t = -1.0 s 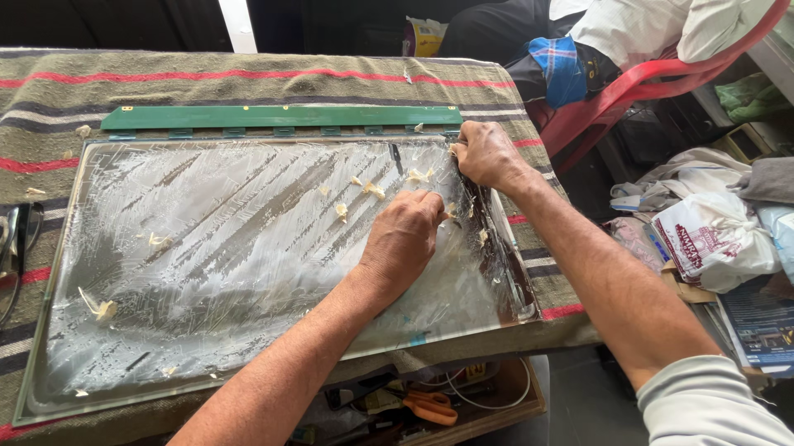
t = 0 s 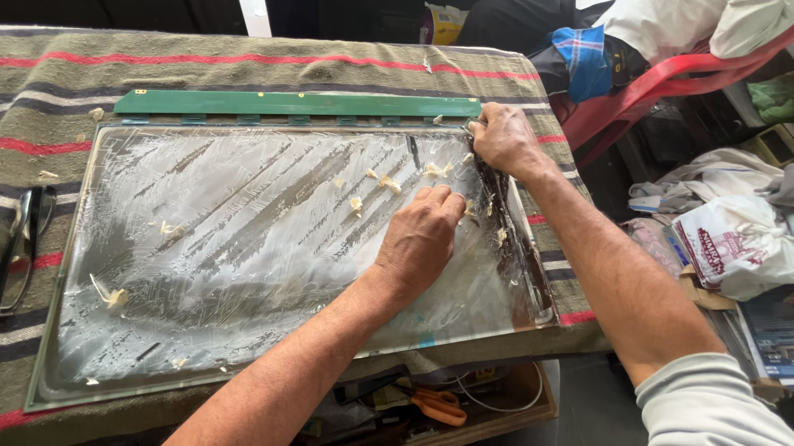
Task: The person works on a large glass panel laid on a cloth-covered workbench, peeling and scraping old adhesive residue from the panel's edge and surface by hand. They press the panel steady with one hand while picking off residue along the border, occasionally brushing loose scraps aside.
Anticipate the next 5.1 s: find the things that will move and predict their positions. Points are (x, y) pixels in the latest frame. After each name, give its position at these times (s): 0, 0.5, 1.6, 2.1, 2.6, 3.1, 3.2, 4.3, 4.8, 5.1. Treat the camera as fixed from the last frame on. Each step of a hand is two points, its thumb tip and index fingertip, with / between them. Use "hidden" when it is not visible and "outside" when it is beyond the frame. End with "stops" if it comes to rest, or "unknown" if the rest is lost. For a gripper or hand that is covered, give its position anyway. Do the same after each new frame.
left hand: (449, 219)/(456, 209) (454, 219)/(454, 213) (440, 224)/(454, 207) (444, 216)/(454, 207) (455, 214)/(454, 210) (470, 214)/(452, 215) (474, 217)/(451, 218) (455, 211)/(454, 207) stops
right hand: (467, 120)/(478, 123) (469, 134)/(480, 135) (469, 138)/(480, 137) (475, 155)/(487, 159) (469, 126)/(480, 133) (466, 134)/(478, 137) (470, 141)/(482, 143) (478, 162)/(489, 165) (490, 191)/(504, 193) (496, 231)/(511, 238)

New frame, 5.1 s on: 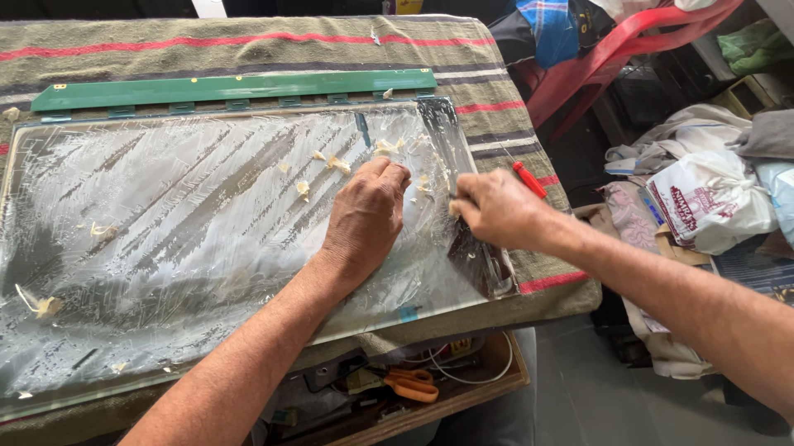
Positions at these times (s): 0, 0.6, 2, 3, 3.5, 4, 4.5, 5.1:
small metal razor blade: hidden hidden hidden (436, 163) (484, 151) stops
clump of yellowish adhesive scraps: (388, 147) (388, 147) (390, 146) (366, 130) (356, 123) (325, 176) (356, 183) (391, 192)
left hand: (407, 184)/(405, 179) (409, 184)/(408, 179) (395, 169)/(396, 157) (433, 172)/(423, 167) (351, 156)/(354, 148) (315, 176)/(321, 167) (263, 189)/(264, 186) (270, 183)/(277, 167)
right hand: (454, 203)/(470, 209) (425, 112)/(437, 112) (440, 155)/(458, 160) (442, 160)/(441, 168) (475, 143)/(479, 144) (375, 174)/(397, 113) (298, 200)/(295, 185) (409, 150)/(399, 136)

